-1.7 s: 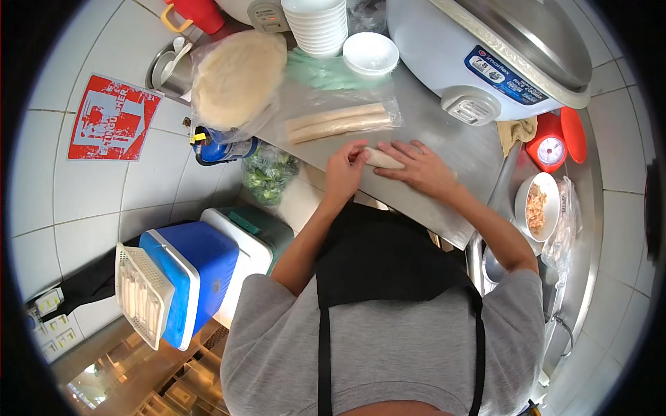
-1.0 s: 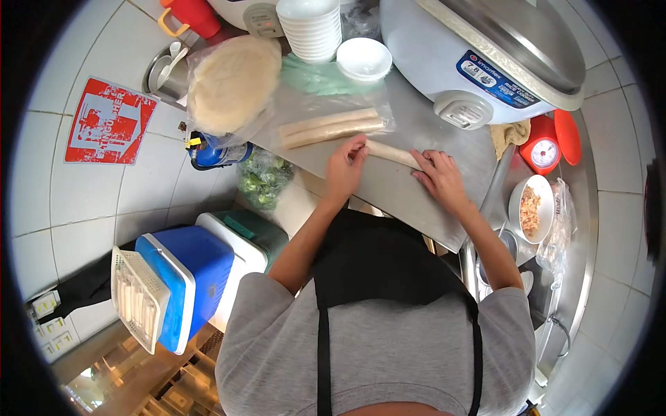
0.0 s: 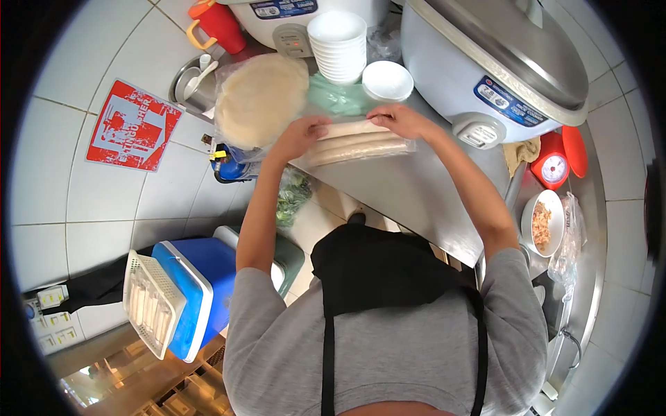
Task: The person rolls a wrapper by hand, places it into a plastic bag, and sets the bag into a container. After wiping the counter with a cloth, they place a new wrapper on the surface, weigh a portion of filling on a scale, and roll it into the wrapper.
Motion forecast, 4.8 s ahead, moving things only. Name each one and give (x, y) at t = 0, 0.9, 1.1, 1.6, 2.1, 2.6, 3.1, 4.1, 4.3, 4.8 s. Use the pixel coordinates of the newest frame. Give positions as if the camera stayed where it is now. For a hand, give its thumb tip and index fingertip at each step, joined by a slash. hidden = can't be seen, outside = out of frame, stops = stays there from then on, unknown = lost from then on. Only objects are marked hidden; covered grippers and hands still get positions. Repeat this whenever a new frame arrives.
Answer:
spring roll: (353, 128) (353, 130) (353, 130) (353, 130) (355, 150) (247, 275) (144, 313) hidden hidden hidden
clear plastic bag of rolls: (359, 149) (354, 142) (352, 141) (348, 143) (350, 160) (251, 284) (151, 315) (147, 308) stops
tan wiping cloth: (521, 153) (521, 153) (521, 153) (521, 153) (521, 153) (521, 153) (521, 153) (521, 153) (526, 148) (471, 167)
left hand: (325, 131)/(331, 123) (316, 121)/(294, 93) (308, 117)/(297, 97) (300, 162)/(294, 141) (334, 176)/(337, 157) (233, 309)/(233, 287) (140, 324)/(137, 323) (297, 242)/(302, 231) (321, 238)/(327, 228) (325, 230)/(330, 221)
right hand: (371, 122)/(367, 117) (396, 112)/(404, 101) (405, 119)/(404, 114) (417, 150)/(420, 128) (384, 156)/(364, 143) (261, 270)/(254, 259) (143, 308)/(142, 301) (505, 160)/(511, 154) (501, 158)/(504, 155) (461, 143)/(478, 140)

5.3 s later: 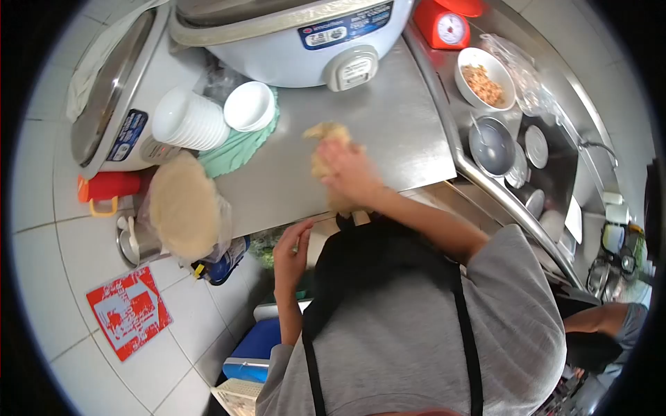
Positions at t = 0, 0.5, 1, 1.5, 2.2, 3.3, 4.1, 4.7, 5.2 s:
tan wiping cloth: (332, 156) (377, 162) (286, 201) (424, 120) (405, 67) (407, 46) stops
thin round wrapper: (184, 206) (184, 206) (184, 206) (184, 206) (184, 206) (165, 231) (300, 173) (367, 137) (376, 134)
thin round wrapper: hidden hidden hidden hidden hidden hidden (301, 176) (167, 216) (194, 214)
left hand: (308, 231)/(310, 221) (276, 255)/(276, 247) (272, 243)/(273, 234) (286, 215)/(290, 206) (343, 188)/(341, 181) (151, 222)/(154, 217) (335, 155)/(332, 158) (128, 250)/(131, 229) (297, 154)/(286, 146)
right hand: (325, 178)/(322, 148) (355, 211)/(360, 155) (299, 218)/(276, 209) (413, 117)/(414, 89) (398, 37)/(399, 33) (384, 67)/(379, 63) (340, 154)/(330, 157) (408, 108)/(400, 114) (419, 136)/(429, 108)

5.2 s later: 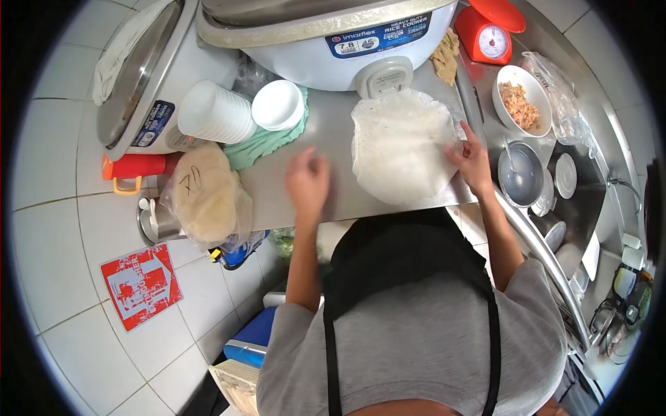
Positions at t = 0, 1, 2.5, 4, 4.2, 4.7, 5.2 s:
thin round wrapper: (405, 146) (427, 163) (420, 151) stops
left hand: (321, 160)/(311, 150) (389, 121)/(380, 112) (390, 203)/(387, 190) (497, 101)/(486, 90) (502, 100)/(491, 83) (502, 99)/(494, 89) (503, 100)/(496, 92)
right hand: (448, 155)/(462, 126) (470, 181)/(479, 138) (477, 191)/(474, 176) (514, 130)/(521, 104) (515, 128)/(525, 86) (511, 106)/(505, 95) (525, 125)/(511, 84)

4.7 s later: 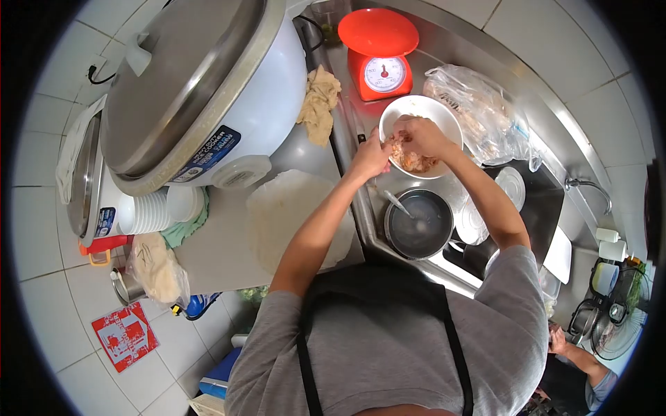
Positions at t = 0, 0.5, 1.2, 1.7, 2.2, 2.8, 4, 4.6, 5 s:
left hand: (388, 144)/(384, 132) (390, 145)/(385, 135) (388, 144)/(387, 134) (389, 142)/(386, 133) (392, 145)/(387, 136) (385, 131)/(388, 147) (386, 140)/(386, 147) stops
right hand: (404, 147)/(396, 135) (431, 160)/(409, 117) (429, 152)/(431, 141) (433, 152)/(433, 142) (444, 138)/(441, 129) (406, 149)/(396, 137) (400, 107)/(411, 103) (395, 115)/(412, 108) (400, 117)/(402, 109)

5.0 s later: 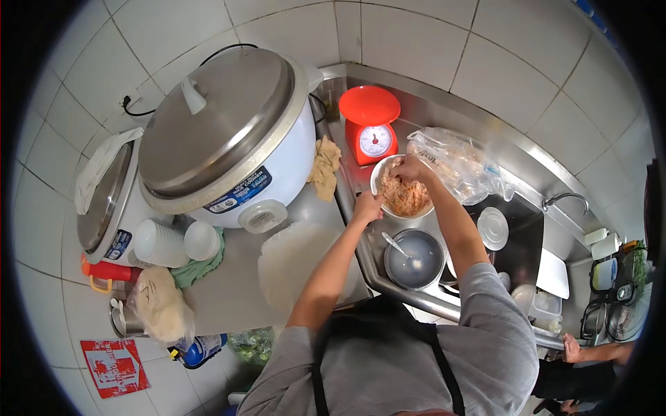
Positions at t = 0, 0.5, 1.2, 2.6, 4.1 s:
portion of minced filling: hidden hidden hidden (410, 184) (369, 102)
left hand: (382, 194)/(380, 199) (384, 200)/(379, 198) (383, 201)/(383, 202) (295, 270)/(296, 255) (266, 296)/(263, 286)
right hand: (390, 175)/(390, 169) (402, 202)/(401, 179) (406, 193)/(408, 183) (404, 200)/(407, 174) (362, 107)/(369, 92)

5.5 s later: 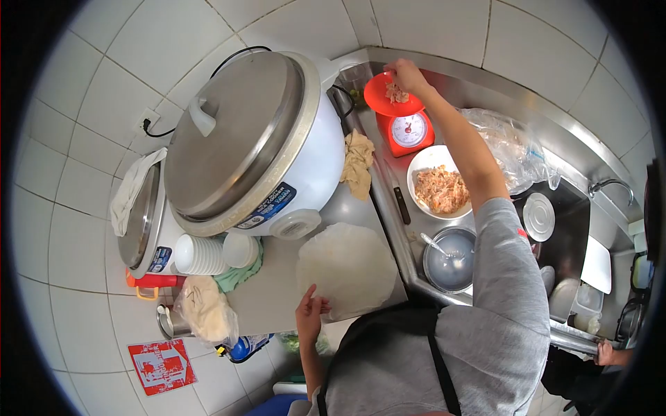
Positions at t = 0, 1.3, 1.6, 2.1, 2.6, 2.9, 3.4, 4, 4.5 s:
left hand: (318, 297)/(314, 286) (327, 294)/(324, 281) (336, 286)/(334, 272) (340, 289)/(338, 274) (333, 291)/(330, 277) (323, 300)/(319, 288) (327, 289)/(324, 276) (340, 276)/(338, 261) (339, 281)/(337, 266)
right hand: (393, 75)/(385, 68) (422, 126)/(427, 127) (425, 184)/(425, 176) (428, 180)/(426, 177) (416, 100)/(414, 104) (392, 85)/(394, 80) (424, 110)/(422, 109) (456, 188)/(457, 187) (453, 185)/(448, 179)

